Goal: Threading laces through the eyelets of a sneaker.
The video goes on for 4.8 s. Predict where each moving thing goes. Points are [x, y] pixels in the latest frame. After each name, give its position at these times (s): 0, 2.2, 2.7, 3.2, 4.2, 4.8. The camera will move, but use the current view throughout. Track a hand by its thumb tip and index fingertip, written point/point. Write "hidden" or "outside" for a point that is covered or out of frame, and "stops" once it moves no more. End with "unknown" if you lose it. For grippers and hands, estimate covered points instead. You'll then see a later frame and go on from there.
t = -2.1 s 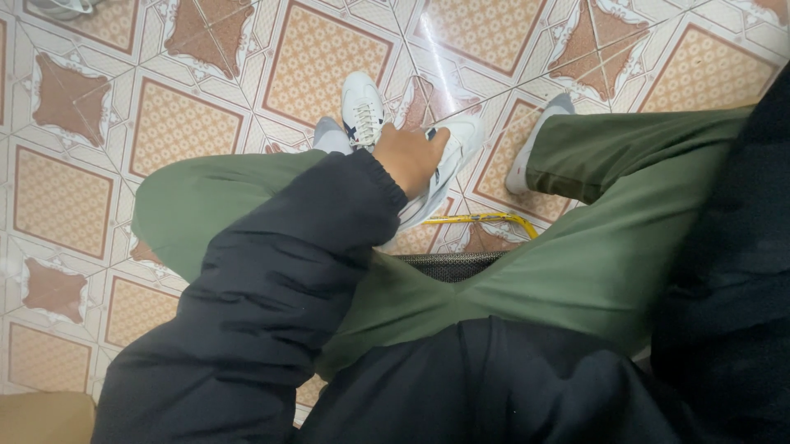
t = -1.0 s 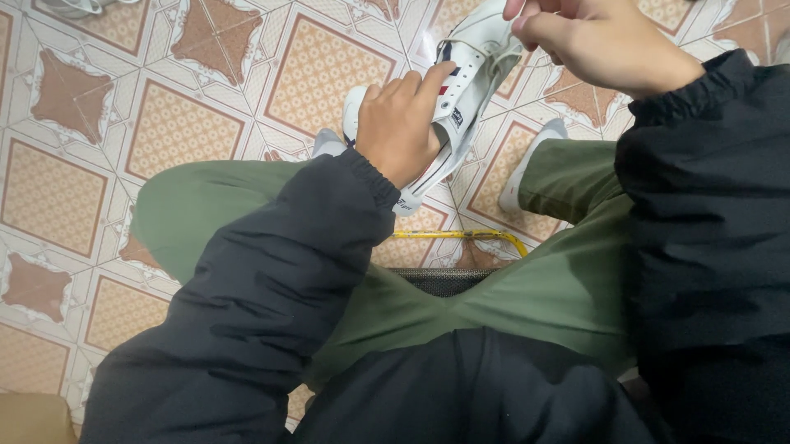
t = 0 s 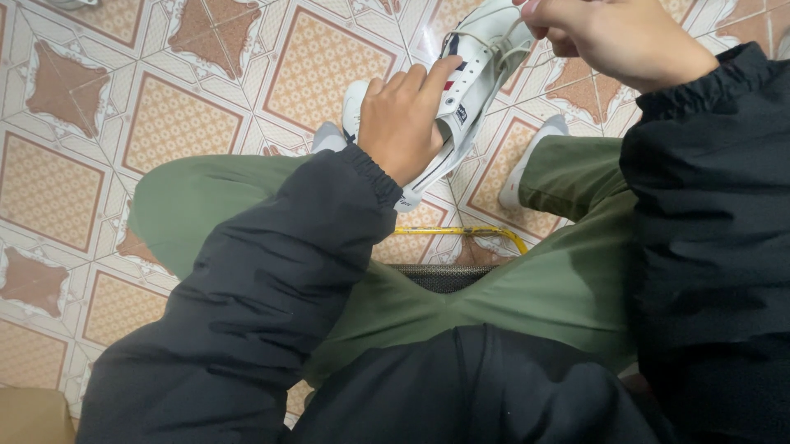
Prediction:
white shoelace: [504, 39] hidden hidden [514, 46] [520, 47] [507, 26]
left hand: [419, 111]/[451, 58] [418, 111]/[457, 53] [418, 111]/[458, 52] [417, 113]/[458, 52] [422, 112]/[459, 49] [425, 98]/[440, 34]

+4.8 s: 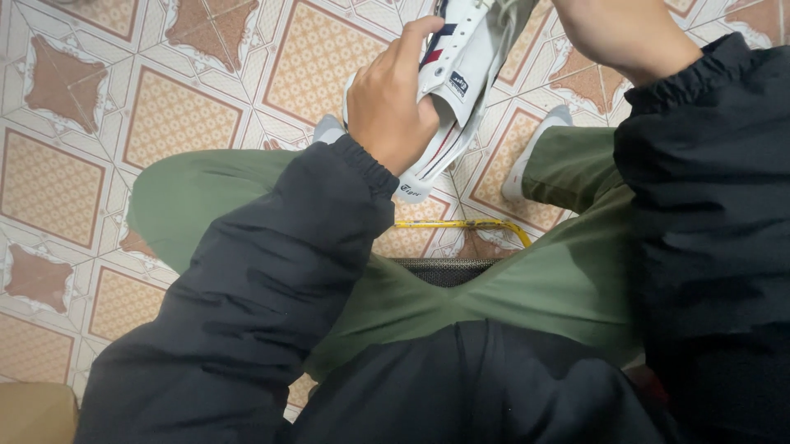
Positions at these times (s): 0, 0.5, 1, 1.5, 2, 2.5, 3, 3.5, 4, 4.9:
white sneaker with navy and red stripes: [459, 72] [455, 59] [462, 58] [477, 70] [478, 72] [467, 70] [466, 67] [452, 54] [401, 17] [442, 55]
white shoelace: [506, 15] outside [503, 2] [512, 7] [523, 13] outside hidden hidden outside outside
left hand: [422, 90]/[436, 24] [411, 82]/[417, 14] [418, 93]/[416, 24] [440, 110]/[433, 37] [430, 104]/[419, 29] [420, 97]/[405, 19] [419, 95]/[401, 18] [406, 75]/[379, 4] [352, 42]/outside [409, 83]/[402, 11]

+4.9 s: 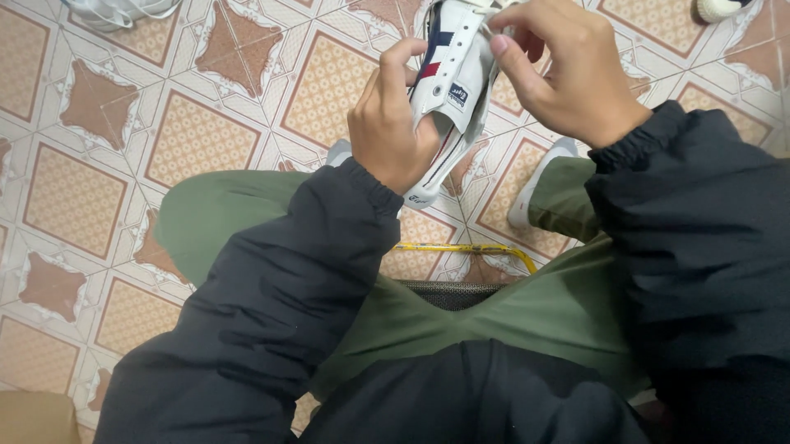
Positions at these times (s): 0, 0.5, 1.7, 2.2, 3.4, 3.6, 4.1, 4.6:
white sneaker with navy and red stripes: [454, 84] [454, 84] [413, 53] [401, 49] [447, 74] [453, 78] [456, 81] [463, 87]
white shoelace: [489, 25] [486, 27] [523, 42] [487, 69] [483, 23] [485, 24] stops
left hand: [423, 108]/[419, 45] [427, 106]/[423, 51] [372, 72]/[344, 14] [364, 61]/[323, 13] [424, 96]/[397, 48] [422, 102]/[404, 52] [422, 102]/[406, 56] [434, 115]/[420, 59]
right hand: [499, 38]/[495, 23] [489, 47]/[492, 42] [586, 92]/[591, 83] [540, 129]/[539, 130] [494, 44]/[494, 28] [488, 43]/[490, 24] [492, 48]/[495, 43] [491, 47]/[505, 37]

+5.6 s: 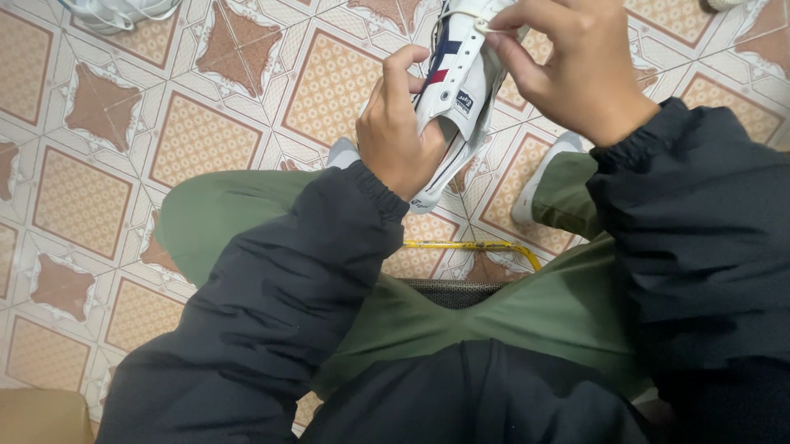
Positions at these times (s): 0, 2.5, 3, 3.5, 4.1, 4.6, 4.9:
white sneaker with navy and red stripes: [463, 84] [468, 92] [461, 84] [457, 85] [457, 86] [441, 77] [440, 77]
white shoelace: [486, 27] hidden hidden [505, 32] [518, 28] [527, 33] [532, 35]
left hand: [434, 109]/[421, 52] [442, 109]/[424, 50] [421, 105]/[403, 46] [415, 108]/[398, 56] [418, 101]/[405, 68] [403, 93]/[377, 48] [404, 88]/[376, 48]

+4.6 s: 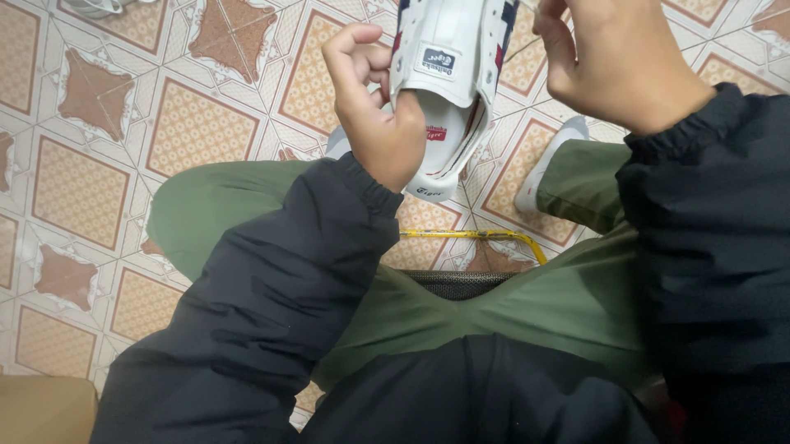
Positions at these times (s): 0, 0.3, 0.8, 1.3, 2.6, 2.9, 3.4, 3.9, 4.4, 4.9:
white sneaker with navy and red stripes: [444, 62] [443, 62] [449, 63] [468, 75] [463, 72] [468, 72] [472, 82] [470, 89] [439, 89] [437, 85]
white shoelace: [536, 12] [541, 15] [560, 27] [544, 41] [529, 13] [534, 13] [528, 15] [501, 20] [468, 32] [456, 51]
left hand: [404, 79]/[376, 31] [405, 74]/[375, 30] [411, 77]/[380, 33] [436, 93]/[412, 47] [424, 84]/[396, 36] [430, 89]/[400, 29] [455, 108]/[424, 16] [466, 86]/[428, 7] [423, 80]/[390, 12] [434, 102]/[391, 18]
right hand: [556, 26]/[548, 15] [579, 35]/[574, 30] [605, 54]/[599, 40] [562, 95]/[549, 90] [542, 12]/[527, 36] [541, 14]/[535, 39] [546, 15]/[538, 40] [543, 26]/[532, 40] [503, 55]/[503, 61] [485, 45]/[482, 25]

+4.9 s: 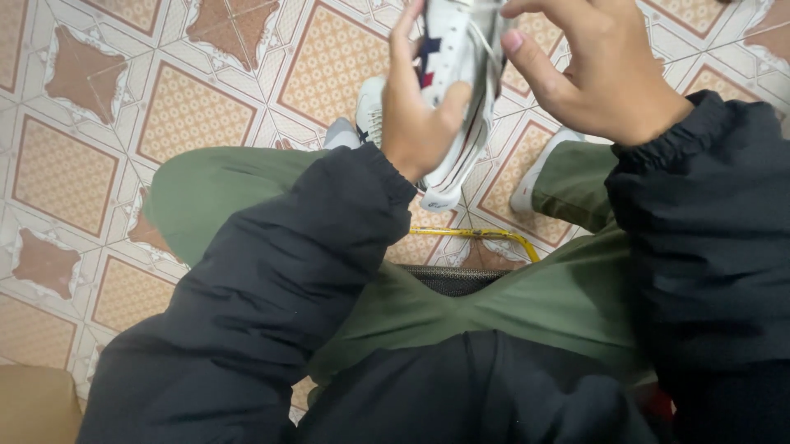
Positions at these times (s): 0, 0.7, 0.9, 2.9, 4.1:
white sneaker with navy and red stripes: [459, 74] [497, 155] [504, 161] [491, 194] [501, 144]
white shoelace: [484, 39] [529, 153] [539, 158] hidden [481, 38]
left hand: [453, 91]/[418, 0] [501, 168]/[484, 105] [503, 176]/[493, 121] [488, 192]/[486, 156] [499, 148]/[500, 74]
right hand: [514, 35]/[513, 13] [507, 90]/[501, 84] [500, 91]/[499, 94] unknown

